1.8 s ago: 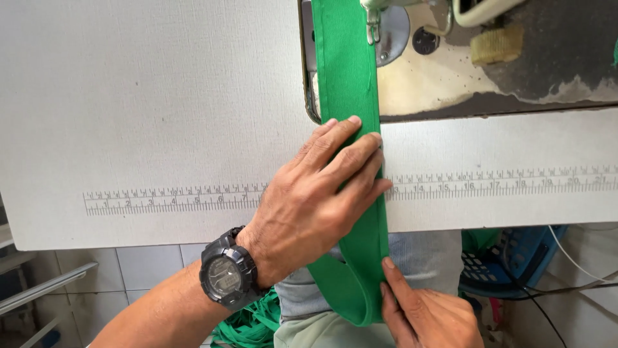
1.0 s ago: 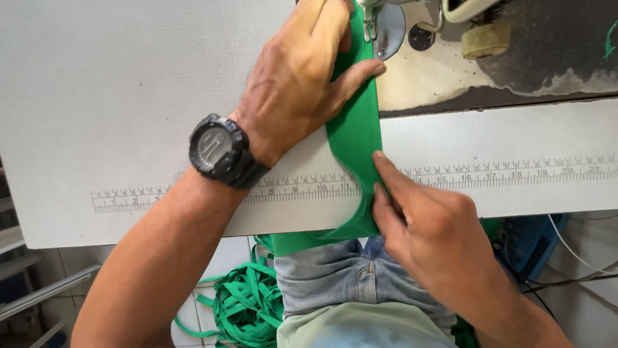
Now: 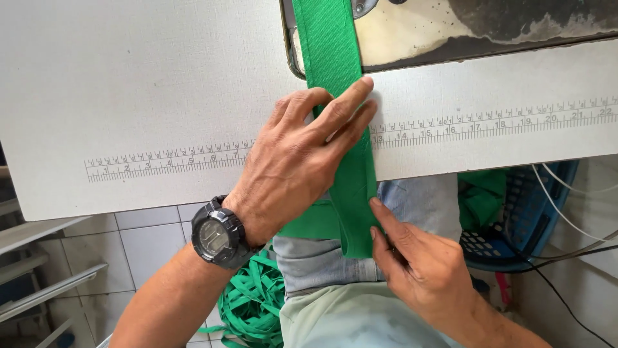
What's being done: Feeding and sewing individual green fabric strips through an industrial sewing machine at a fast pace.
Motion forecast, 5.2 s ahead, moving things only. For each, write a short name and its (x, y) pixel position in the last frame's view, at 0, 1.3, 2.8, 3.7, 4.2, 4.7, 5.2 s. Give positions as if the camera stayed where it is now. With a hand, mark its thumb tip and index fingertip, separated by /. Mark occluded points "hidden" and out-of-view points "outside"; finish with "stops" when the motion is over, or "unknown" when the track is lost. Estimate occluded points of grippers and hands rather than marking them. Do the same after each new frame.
wide green fabric strip: (352, 155) (346, 137) (341, 91) (346, 155) (340, 140) (337, 111) (335, 92)
left hand: (323, 128)/(371, 103) (377, 139)/(363, 105) (365, 31)/(317, 16) (352, 130)/(363, 106) (365, 127)/(360, 105) (370, 131)/(359, 102) (365, 80)/(352, 42)
right hand: (376, 233)/(375, 204) (379, 237)/(383, 204) (355, 160)/(358, 108) (368, 222)/(369, 189) (373, 221)/(367, 187) (376, 227)/(369, 189) (368, 182)/(360, 136)

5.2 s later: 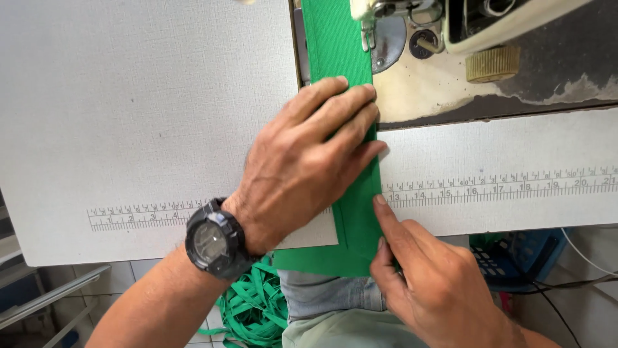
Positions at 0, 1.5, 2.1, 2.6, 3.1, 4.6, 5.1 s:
wide green fabric strip: (352, 150) (367, 194) (360, 180) (353, 143) (355, 139) (357, 182) (355, 171)
left hand: (386, 142)/(374, 105) (372, 180)/(387, 157) (391, 190)/(378, 157) (391, 180)/(376, 142) (388, 107)/(337, 78) (378, 196)/(380, 176) (390, 195)/(379, 172)
right hand: (384, 240)/(378, 197) (391, 267)/(392, 234) (384, 270)/(384, 234) (385, 266)/(383, 226) (376, 204)/(372, 158) (383, 270)/(382, 233) (385, 269)/(381, 231)

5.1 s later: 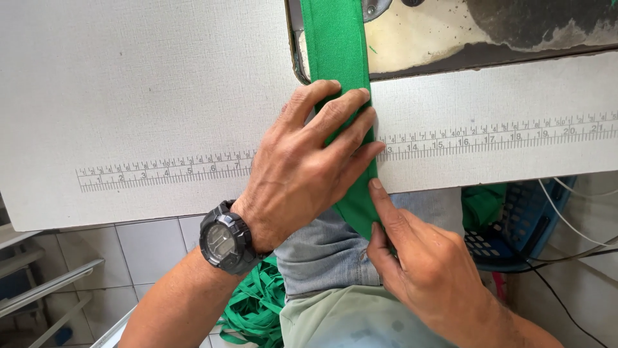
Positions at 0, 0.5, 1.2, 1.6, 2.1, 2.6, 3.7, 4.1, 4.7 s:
wide green fabric strip: (346, 121) (341, 85) (344, 98) (352, 114) (352, 123) (345, 105) (342, 50) (336, 43) (339, 40)
left hand: (381, 139)/(370, 115) (378, 120)/(367, 87) (375, 26)/outside (365, 122)/(363, 99) (355, 120)/(372, 101) (384, 125)/(372, 99) (370, 10)/outside (356, 63)/(363, 41) (357, 64)/(368, 56)
right hand: (378, 225)/(372, 183) (380, 214)/(371, 166) (367, 132)/(359, 71) (371, 201)/(380, 150) (380, 203)/(377, 162) (379, 205)/(376, 162) (366, 106)/(361, 53) (367, 109)/(369, 66) (364, 121)/(368, 102)

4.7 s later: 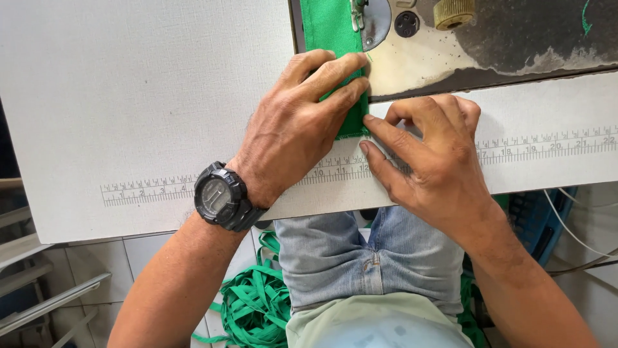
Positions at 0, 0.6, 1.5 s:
wide green fabric strip: (338, 70) (336, 67) (328, 30)
left hand: (355, 91)/(365, 83) (346, 95)/(367, 81) (356, 75)/(361, 53)
right hand: (363, 141)/(366, 123) (371, 145)/(369, 133) (364, 111)/(362, 87)

